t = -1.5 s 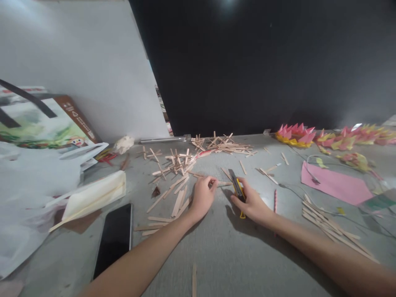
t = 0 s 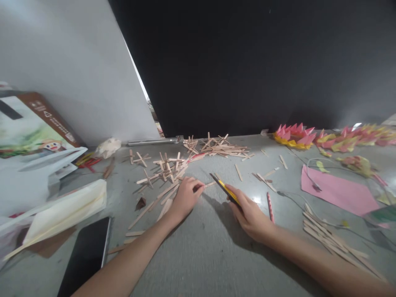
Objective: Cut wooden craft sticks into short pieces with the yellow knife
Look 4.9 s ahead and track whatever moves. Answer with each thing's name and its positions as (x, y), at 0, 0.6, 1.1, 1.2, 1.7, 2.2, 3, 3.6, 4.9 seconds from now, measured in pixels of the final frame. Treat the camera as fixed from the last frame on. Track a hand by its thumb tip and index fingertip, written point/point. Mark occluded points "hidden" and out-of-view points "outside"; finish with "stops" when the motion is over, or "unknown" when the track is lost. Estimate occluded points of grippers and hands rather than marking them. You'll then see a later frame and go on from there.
yellow utility knife: (228, 192) (225, 197) (225, 204) (226, 206) (227, 198) (223, 193) (231, 192) stops
pink patterned pencil: (270, 210) (270, 210) (270, 210) (270, 210) (270, 210) (270, 210) (276, 220) (258, 235) (260, 228)
wooden craft stick: (207, 185) (208, 185) (210, 186) (210, 187) (210, 184) (200, 179) (223, 218) (225, 213) (226, 215)
left hand: (204, 186)/(205, 189) (205, 187)/(206, 189) (206, 189)/(207, 190) (206, 189)/(207, 190) (206, 188)/(206, 191) (197, 182)/(199, 184) (223, 206)/(229, 205) (226, 219)/(235, 214) (231, 233)/(236, 208)
right hand: (232, 204)/(226, 187) (230, 207)/(220, 191) (228, 212)/(218, 196) (228, 215)/(217, 198) (228, 208)/(220, 189) (231, 205)/(224, 192) (273, 220)/(287, 233) (244, 231)/(246, 239) (238, 220)/(235, 223)

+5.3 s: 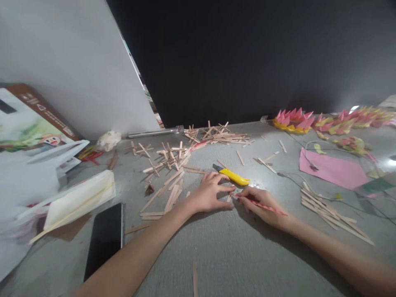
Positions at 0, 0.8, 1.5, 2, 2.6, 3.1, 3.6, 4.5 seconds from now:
pink patterned pencil: (261, 205) (262, 206) (263, 209) (262, 207) (260, 187) (257, 190) (256, 189) (261, 199)
wooden craft stick: (230, 196) (230, 196) (230, 197) (230, 197) (233, 195) (235, 197) (235, 197) (234, 203)
left hand: (235, 210)/(237, 190) (236, 210)/(238, 191) (236, 210)/(237, 191) (236, 211)/(237, 192) (234, 210)/(233, 198) (234, 208)/(232, 207) (234, 209)/(233, 205) (231, 206)/(228, 206)
right hand: (240, 199)/(240, 205) (240, 200)/(242, 208) (239, 202)/(240, 208) (240, 200)/(242, 207) (255, 188)/(250, 175) (256, 188)/(250, 185) (254, 184)/(247, 176) (246, 198)/(247, 205)

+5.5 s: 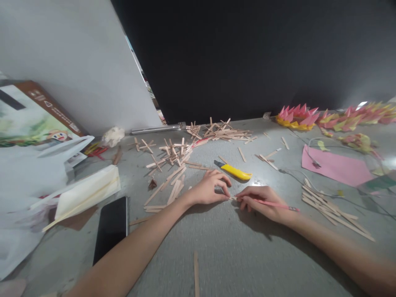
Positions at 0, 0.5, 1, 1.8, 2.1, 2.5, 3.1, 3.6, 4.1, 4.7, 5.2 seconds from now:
right hand: (243, 198)/(236, 200) (238, 200)/(239, 203) (240, 203)/(242, 206) stops

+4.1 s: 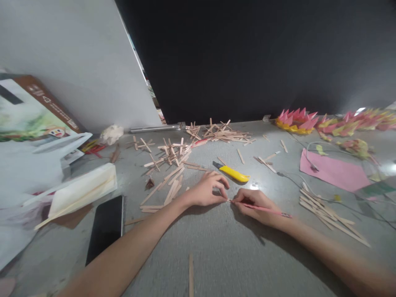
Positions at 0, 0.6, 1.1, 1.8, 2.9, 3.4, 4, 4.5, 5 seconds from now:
pink patterned pencil: (261, 209) (261, 207) (262, 209) (266, 207) (246, 205) (225, 213) stops
wooden craft stick: (231, 200) (231, 200) (232, 201) (233, 199) hidden (203, 160) (205, 162) (208, 164) (209, 164)
right hand: (238, 206)/(239, 208) (238, 204)/(238, 207) (238, 206)/(239, 208) (239, 196)/(239, 198) (249, 188)/(237, 179) (231, 175)/(231, 172) (238, 180)/(229, 172) (238, 181)/(227, 174) (236, 180)/(225, 175)

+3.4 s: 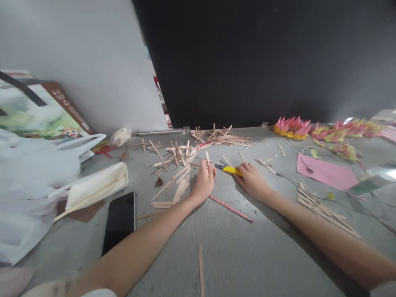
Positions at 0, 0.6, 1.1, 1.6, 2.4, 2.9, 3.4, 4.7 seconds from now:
yellow utility knife: (231, 170) (232, 174) (231, 176) (232, 177) (233, 179) stops

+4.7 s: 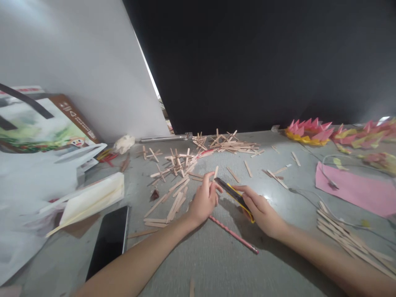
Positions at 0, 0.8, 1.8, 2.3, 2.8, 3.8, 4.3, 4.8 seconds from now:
yellow utility knife: (236, 196) (246, 177) (233, 186) stops
left hand: (216, 182)/(217, 176) (212, 177)/(211, 179) (217, 180)/(218, 186) stops
right hand: (242, 194)/(231, 191) (251, 182)/(243, 179) (240, 195)/(232, 184) stops

